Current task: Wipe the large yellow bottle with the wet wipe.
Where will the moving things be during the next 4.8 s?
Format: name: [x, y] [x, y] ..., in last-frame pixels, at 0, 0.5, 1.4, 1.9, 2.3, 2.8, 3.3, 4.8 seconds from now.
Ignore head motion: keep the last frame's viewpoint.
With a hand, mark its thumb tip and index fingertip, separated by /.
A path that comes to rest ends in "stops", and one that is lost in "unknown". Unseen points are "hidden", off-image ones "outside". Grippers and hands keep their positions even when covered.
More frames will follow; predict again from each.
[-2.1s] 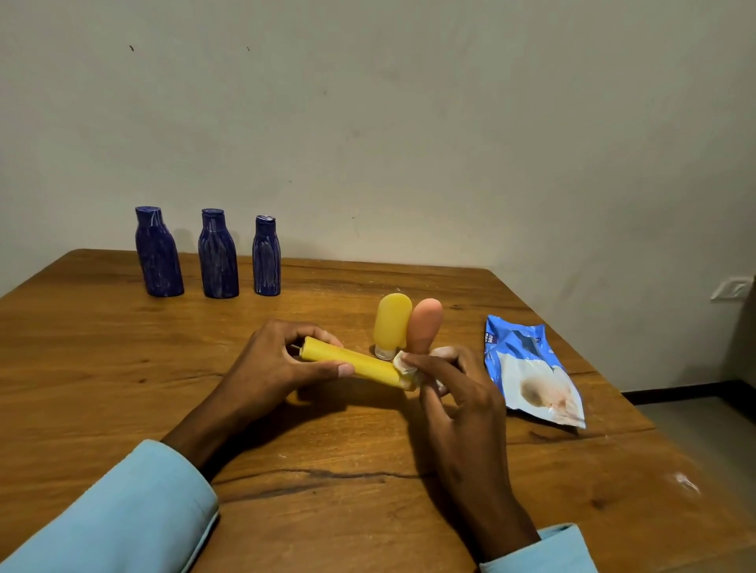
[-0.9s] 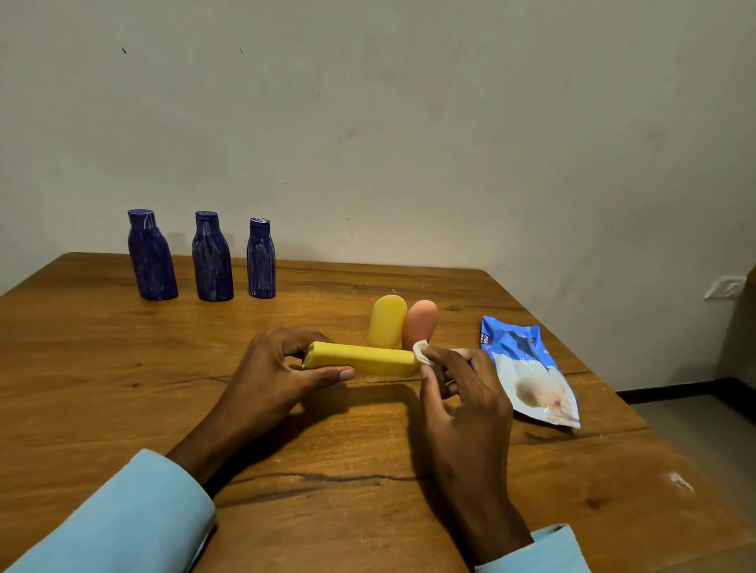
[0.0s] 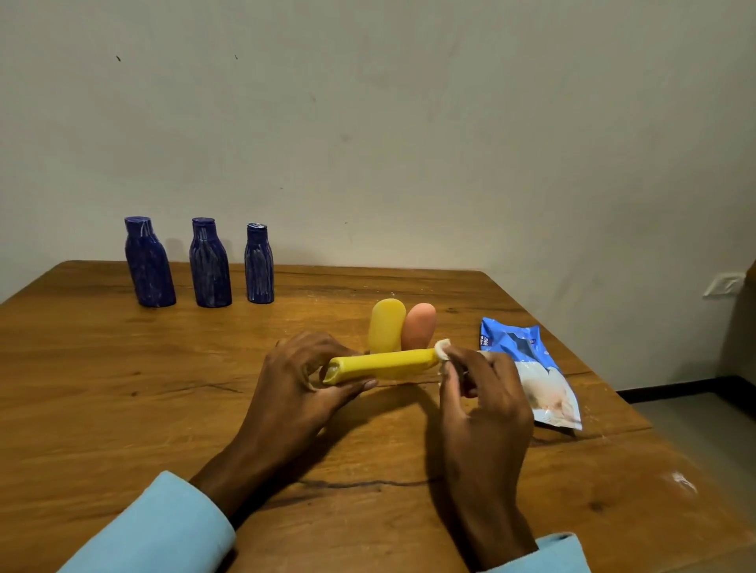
large yellow bottle: [384, 364] [383, 370] [375, 357] [373, 362] [367, 354] [361, 357] [356, 359] [333, 354]
white wet wipe: [443, 351] [356, 370] [443, 350] [431, 352] [423, 351] [409, 359] [406, 360] [376, 375]
left hand: [378, 379]/[365, 364] [367, 386]/[368, 382] [369, 367]/[353, 362] [357, 360]/[359, 372] [349, 342]/[352, 367] [332, 325]/[343, 367] [330, 327]/[340, 356] [302, 317]/[308, 338]
right hand: [440, 375]/[447, 345] [375, 400]/[367, 360] [444, 379]/[453, 345] [432, 376]/[439, 345] [427, 381]/[430, 344] [414, 384]/[412, 349] [415, 389]/[413, 349] [387, 413]/[372, 367]

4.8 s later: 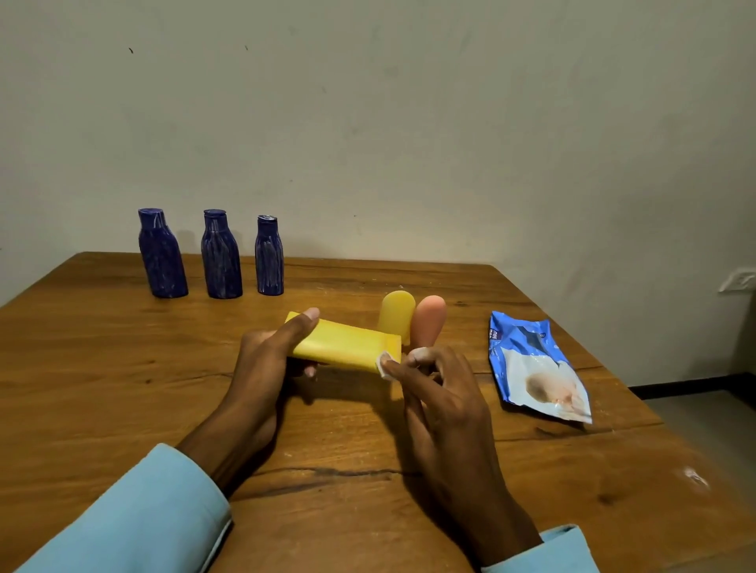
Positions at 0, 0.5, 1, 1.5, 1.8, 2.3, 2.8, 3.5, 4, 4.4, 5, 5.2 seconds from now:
large yellow bottle: [344, 345] [348, 347] [355, 348] [365, 355] [363, 352] [407, 350] [410, 347] [400, 357] [376, 360] [386, 367] [374, 356] [373, 356]
white wet wipe: [386, 366] [392, 365] [402, 360] [417, 358] [428, 357] [418, 352] [441, 352] [382, 361] [416, 350] [409, 353] [393, 376] [415, 355]
left hand: [313, 308]/[319, 330] [317, 312]/[321, 334] [323, 312]/[334, 343] [323, 317]/[338, 349] [324, 315]/[336, 348] [386, 386]/[378, 332] [385, 387]/[375, 321] [406, 403]/[400, 332] [401, 380]/[391, 304] [410, 403]/[399, 314] [384, 386]/[387, 312] [393, 384]/[389, 310]
right hand: [397, 404]/[383, 358] [414, 393]/[405, 347] [403, 398]/[402, 346] [424, 379]/[413, 347] [424, 378]/[434, 347] [419, 374]/[423, 343] [442, 369]/[447, 340] [407, 386]/[396, 353] [429, 371]/[432, 346] [424, 375]/[428, 345] [412, 395]/[396, 372] [427, 378]/[422, 348]

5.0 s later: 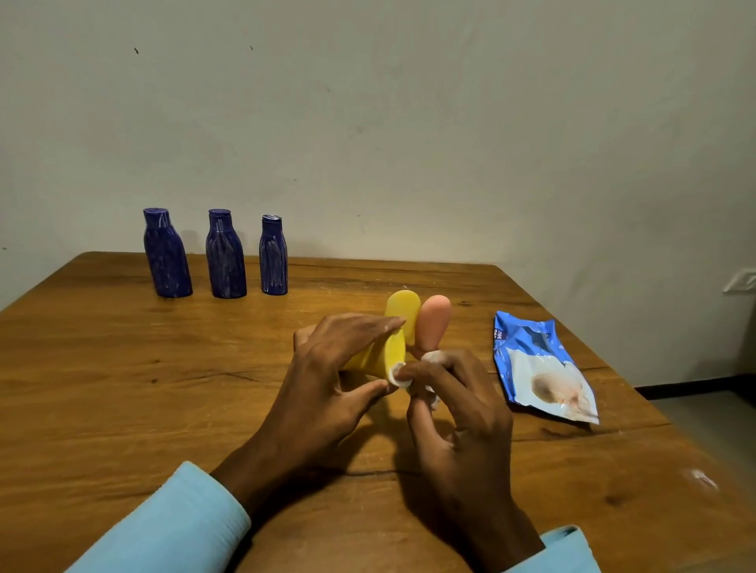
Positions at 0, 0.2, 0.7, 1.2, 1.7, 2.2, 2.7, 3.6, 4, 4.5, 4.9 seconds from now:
large yellow bottle: [380, 356] [379, 356] [377, 360] [389, 378] [387, 374] [377, 360] [387, 394] [347, 411] [358, 409] stops
white wet wipe: [399, 376] [421, 355] [421, 364] [411, 349] [419, 354] [415, 351] [417, 368] [404, 386] [372, 396] [374, 400] [378, 375]
left hand: [391, 385]/[394, 312] [399, 383]/[395, 309] [400, 393]/[393, 325] [406, 405]/[405, 329] [406, 402]/[401, 312] [403, 388]/[388, 302] [418, 416]/[408, 329] [298, 429]/[300, 368] [324, 442]/[315, 382] [335, 425]/[319, 384] [322, 400]/[318, 410]
right hand: [419, 395]/[403, 371] [433, 377]/[429, 348] [436, 381]/[426, 357] [426, 382]/[425, 341] [433, 377]/[427, 343] [432, 379]/[429, 339] [435, 383]/[419, 362] [414, 395]/[405, 370] [381, 413]/[375, 391] [393, 415]/[383, 398] [400, 404]/[390, 373]

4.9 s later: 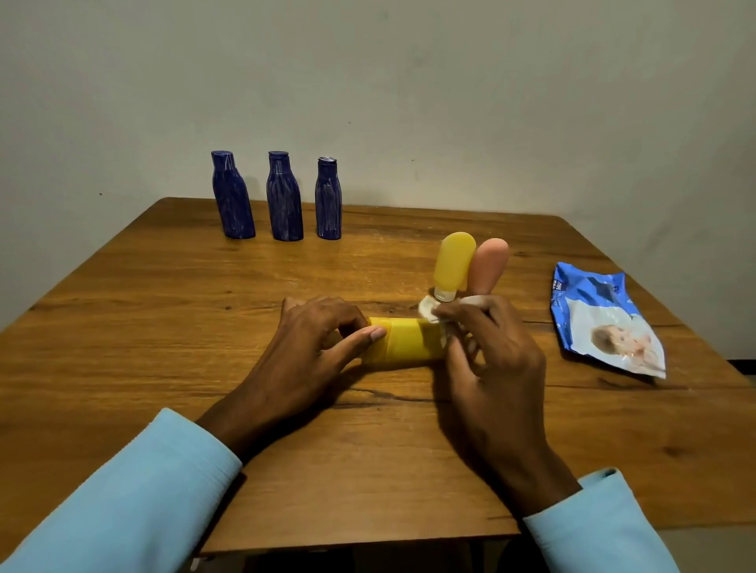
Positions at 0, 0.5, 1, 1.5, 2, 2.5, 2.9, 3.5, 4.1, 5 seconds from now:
large yellow bottle: [409, 339] [420, 341] [431, 338] [415, 340] [413, 331] [414, 338] [423, 337] [415, 323] [415, 327] [392, 320]
white wet wipe: [430, 310] [468, 307] [367, 342] [409, 318] [469, 311] [455, 318] [471, 309] [397, 311] [447, 313] [433, 330]
left hand: [376, 328]/[371, 339] [379, 342]/[374, 336] [379, 353]/[375, 340] [384, 353]/[374, 338] [368, 327]/[369, 317] [359, 335]/[370, 300] [370, 328]/[372, 326] [376, 340]/[369, 335] [380, 328]/[362, 342] [363, 316]/[347, 354]
right hand: [450, 338]/[442, 308] [480, 324]/[477, 295] [380, 388]/[369, 335] [418, 356]/[416, 310] [481, 339]/[480, 298] [473, 341]/[461, 303] [490, 328]/[484, 297] [405, 362]/[402, 307] [462, 342]/[458, 297] [436, 350]/[427, 325]

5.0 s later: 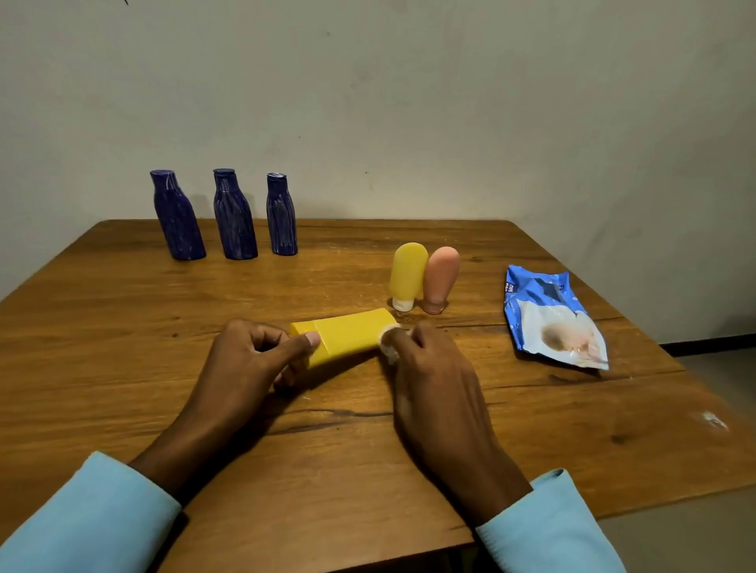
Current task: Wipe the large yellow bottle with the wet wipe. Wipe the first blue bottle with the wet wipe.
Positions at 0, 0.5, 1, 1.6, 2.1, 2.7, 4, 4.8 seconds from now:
large yellow bottle: [346, 336] [350, 339] [350, 308] [390, 307] [312, 257] [365, 262] stops
white wet wipe: [389, 343] [411, 339] [432, 323] [441, 303] [393, 354] [395, 347] [394, 347] [396, 341]
small dark blue bottle: [281, 215] [281, 215] [281, 215] [281, 215] [281, 215] [281, 215] [282, 214] [292, 254]
left hand: [316, 334]/[302, 374] [310, 329]/[304, 367] [297, 315]/[298, 348] [379, 362]/[379, 351] [291, 229]/[291, 221] [360, 233]/[359, 226] [275, 180]/[275, 167] [273, 227]/[255, 179]
right hand: [394, 362]/[383, 337] [421, 345]/[416, 311] [446, 336]/[442, 304] [423, 326]/[408, 317] [401, 345]/[397, 340] [404, 350]/[399, 332] [403, 366]/[396, 340] [408, 363]/[396, 326]

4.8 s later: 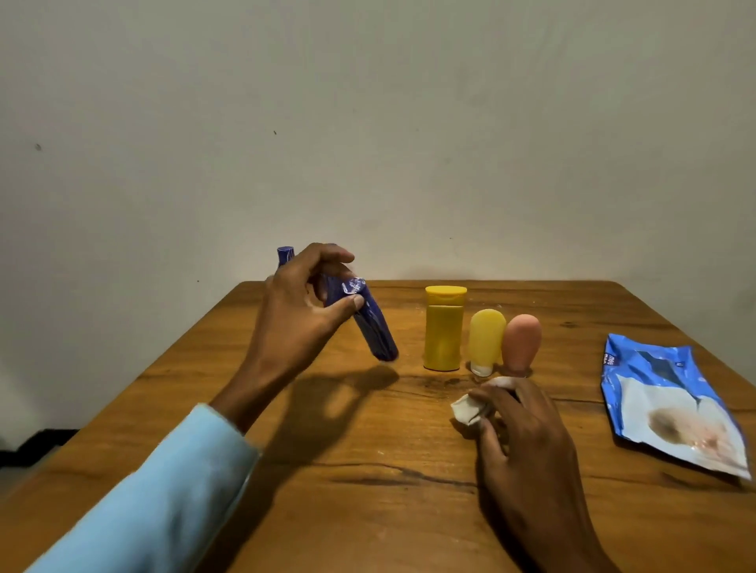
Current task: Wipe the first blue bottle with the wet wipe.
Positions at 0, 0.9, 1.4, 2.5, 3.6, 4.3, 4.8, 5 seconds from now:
white wet wipe: [468, 409] [464, 409] [464, 410] [419, 382] [440, 406] [416, 426] [424, 434] [475, 453]
small dark blue bottle: [373, 321] [387, 453] [392, 439] [350, 422] [352, 405] [359, 410] [369, 414] [367, 409]
left hand: [359, 299]/[348, 261] [408, 392]/[403, 328] [430, 396]/[404, 333] [412, 444]/[414, 402] [414, 451]/[415, 401] [421, 456]/[421, 407] [420, 462]/[422, 410] [416, 457]/[419, 406]
right hand: [481, 433]/[468, 394] [473, 425]/[471, 399] [474, 424]/[469, 401] [442, 414]/[425, 369] [466, 455]/[440, 402] [442, 470]/[419, 414] [451, 476]/[434, 424] [512, 482]/[478, 441]

